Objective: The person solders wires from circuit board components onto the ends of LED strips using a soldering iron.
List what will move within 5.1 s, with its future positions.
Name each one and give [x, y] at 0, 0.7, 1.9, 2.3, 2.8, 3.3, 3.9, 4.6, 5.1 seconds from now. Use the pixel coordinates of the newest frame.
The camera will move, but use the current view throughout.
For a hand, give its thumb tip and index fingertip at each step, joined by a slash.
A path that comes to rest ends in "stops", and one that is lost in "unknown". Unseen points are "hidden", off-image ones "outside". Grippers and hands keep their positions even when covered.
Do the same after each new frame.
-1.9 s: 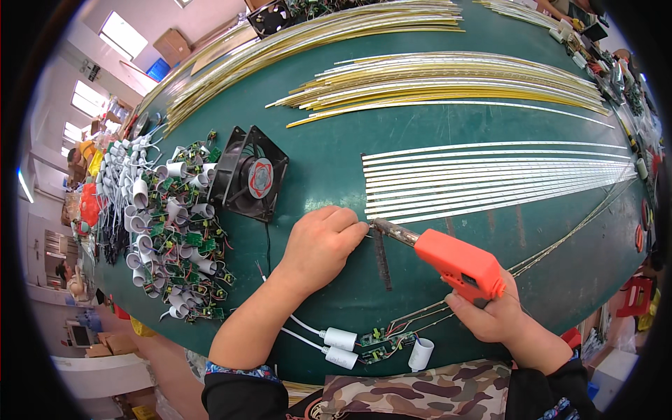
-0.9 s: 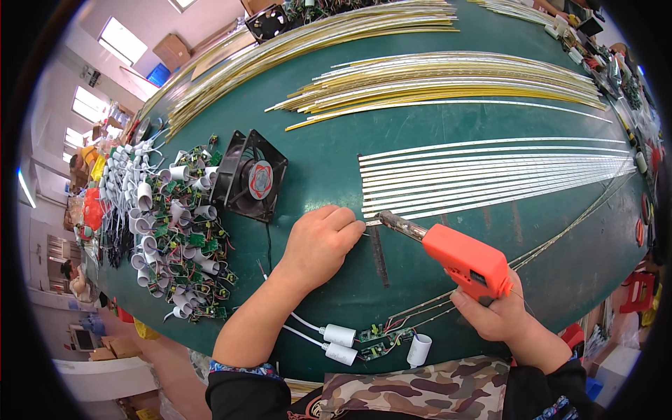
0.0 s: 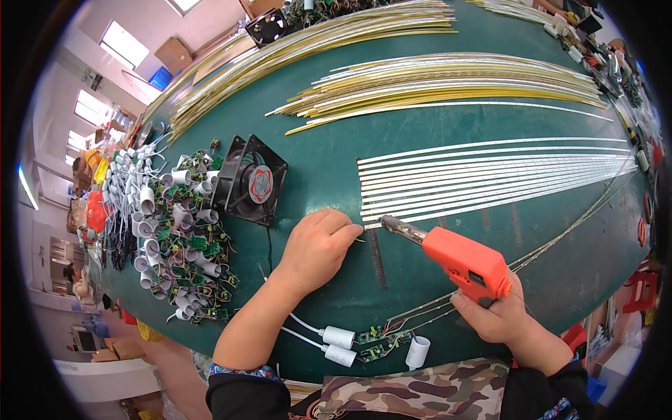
orange soldering gun: [461, 259] [448, 259] [471, 257] [471, 258] [467, 257] [455, 259] [452, 262] [474, 256] [479, 259]
right hand: [453, 303]/[460, 263] [441, 300]/[447, 257] [459, 304]/[464, 266] [459, 304]/[464, 268] [456, 301]/[462, 263] [448, 301]/[453, 261] [446, 304]/[454, 260] [461, 299]/[469, 265] [466, 302]/[473, 269]

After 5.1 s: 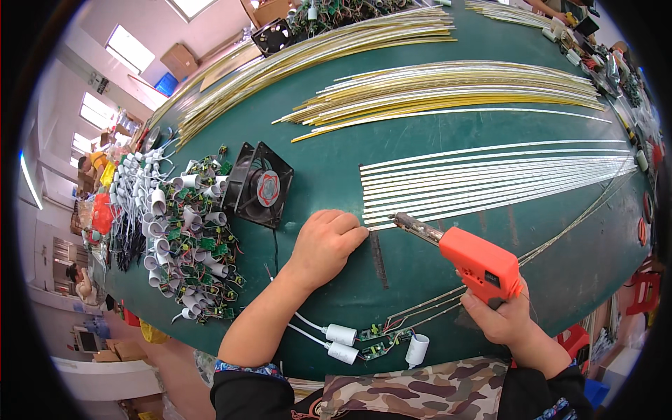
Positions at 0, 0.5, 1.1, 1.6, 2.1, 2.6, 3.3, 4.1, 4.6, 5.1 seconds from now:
orange soldering gun: [476, 259] [485, 260] [492, 263] [496, 262] [531, 247] [556, 225] [545, 229] [538, 237] [536, 244] [477, 243]
circuit board with white cap and cable: hidden [334, 235] [322, 268] [344, 288] [346, 328] [341, 339] stops
long white LED strip: [501, 205] [501, 205] [501, 205] [508, 200] [514, 219] [525, 245] stops
circuit board with white cap and cable: [190, 313] [190, 313] [190, 313] [190, 313] [190, 313] [190, 313] [194, 323] [227, 292] [219, 290] [392, 300]
circuit board with white cap and cable: hidden hidden hidden hidden hidden hidden hidden [247, 266] [242, 287] [237, 307]
left hand: [352, 238]/[363, 233] [336, 250]/[340, 225] [332, 269]/[329, 241] [360, 246]/[364, 232] [369, 294]/[374, 284] [205, 321]/[200, 316] [202, 329]/[192, 319] [229, 297]/[217, 277] [232, 286]/[227, 272] [411, 291]/[411, 298]
right hand: [463, 301]/[469, 269] [471, 304]/[478, 273] [481, 306]/[482, 272] [483, 306]/[485, 269] [510, 294]/[524, 252] [537, 265]/[544, 230] [530, 270]/[536, 236] [538, 282]/[522, 257] [507, 298]/[505, 263] [439, 305]/[451, 246]

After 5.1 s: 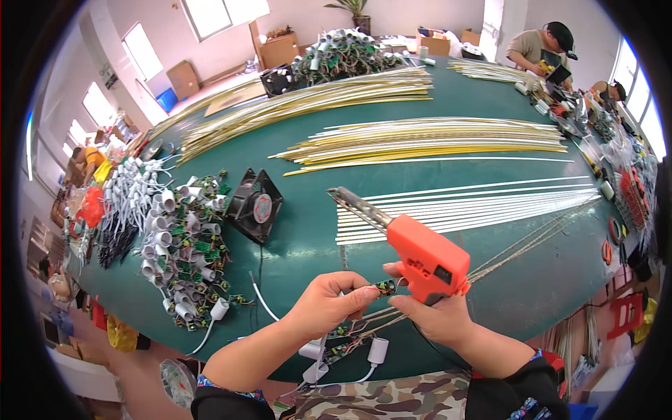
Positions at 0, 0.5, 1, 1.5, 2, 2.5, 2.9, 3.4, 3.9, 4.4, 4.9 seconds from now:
orange soldering gun: [424, 251] [427, 260] [438, 240] [426, 245] [484, 227] [453, 248] [426, 255] [409, 264] stops
circuit board with white cap and cable: [357, 294] [378, 303] [375, 298] [368, 319] [275, 243] [316, 258] [298, 286] [302, 284] stops
left hand: [372, 287]/[373, 297] [385, 295]/[376, 315] [393, 305]/[389, 280] [393, 288]/[389, 287] [296, 249]/[294, 243] [333, 260]/[329, 257] [333, 249]/[328, 251] stops
right hand: [395, 300]/[404, 254] [399, 293]/[409, 258] [406, 284]/[416, 255] [395, 291]/[402, 261] [446, 272]/[454, 247] [427, 290]/[432, 262] [415, 289]/[415, 259] [403, 296]/[403, 271] [403, 297]/[404, 274] [400, 299]/[402, 272] [404, 301]/[408, 272]

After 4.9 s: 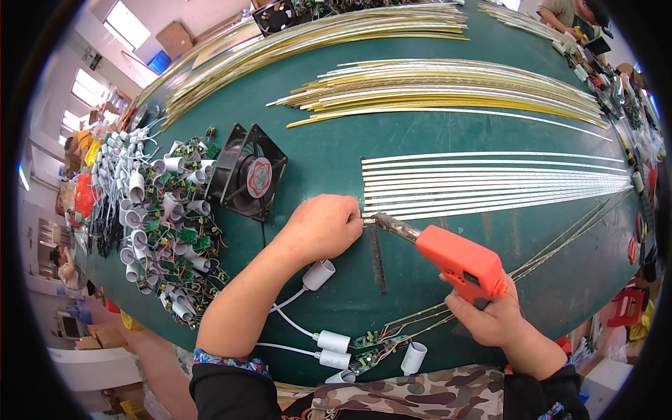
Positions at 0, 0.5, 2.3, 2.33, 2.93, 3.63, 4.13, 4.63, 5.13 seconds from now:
orange soldering gun: [457, 258] [458, 259] [483, 256] [482, 256] [478, 256] [454, 255] [450, 257] stops
circuit board with white cap and cable: [318, 274] [319, 274] [335, 231] [334, 232] [330, 225] hidden hidden hidden hidden
left hand: [355, 224]/[347, 226] [355, 225]/[346, 226] [343, 233]/[347, 223] stops
right hand: [448, 303]/[454, 265] [447, 303]/[453, 264] [469, 301]/[476, 262] [469, 301]/[475, 262] [463, 302]/[472, 264] [444, 298]/[451, 261] [442, 299]/[448, 258] stops

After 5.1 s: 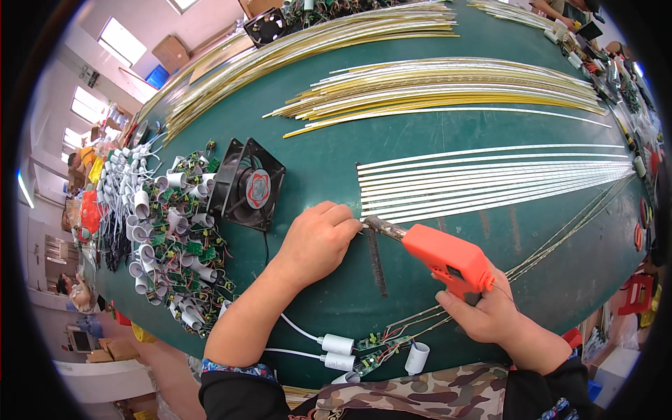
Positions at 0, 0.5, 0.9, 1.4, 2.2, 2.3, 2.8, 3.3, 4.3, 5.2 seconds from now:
orange soldering gun: [445, 256] [456, 253] [471, 253] [482, 254] [456, 260] [454, 259] [450, 259] [450, 258] [466, 256] [482, 252]
right hand: [440, 300]/[445, 256] [449, 300]/[455, 256] [458, 302]/[465, 264] [469, 305]/[474, 262] [447, 302]/[453, 260] [446, 301]/[454, 255] [442, 300]/[451, 250] [441, 300]/[449, 249] [454, 299]/[464, 252] [468, 298]/[473, 259]

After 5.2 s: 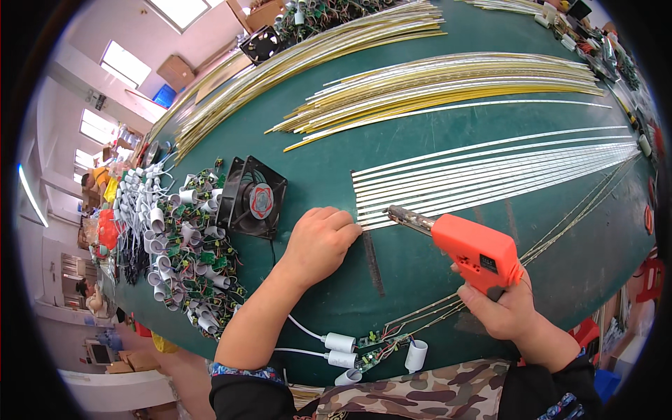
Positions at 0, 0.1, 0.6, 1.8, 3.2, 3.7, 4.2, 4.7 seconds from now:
orange soldering gun: [472, 248] [476, 246] [487, 240] [529, 221] [518, 161] [518, 203] [495, 214] [454, 243]
circuit board with white cap and cable: hidden hidden [319, 270] [337, 286] stops
circuit board with white cap and cable: [236, 312] [236, 312] [236, 312] [246, 307] [355, 320] [301, 297] [309, 267] hidden
left hand: [350, 238]/[357, 231] [350, 244]/[354, 228] [336, 273]/[326, 246] [265, 302]/[262, 289] [393, 266]/[391, 266] [327, 240]/[319, 237] [335, 235]/[341, 226] [342, 235]/[348, 228]
right hand: [461, 294]/[464, 256] [466, 292]/[468, 254] [478, 286]/[482, 242] [526, 256]/[500, 236] [464, 218]/[475, 202] [480, 253]/[488, 228] [468, 270]/[471, 226] [445, 287]/[443, 250]

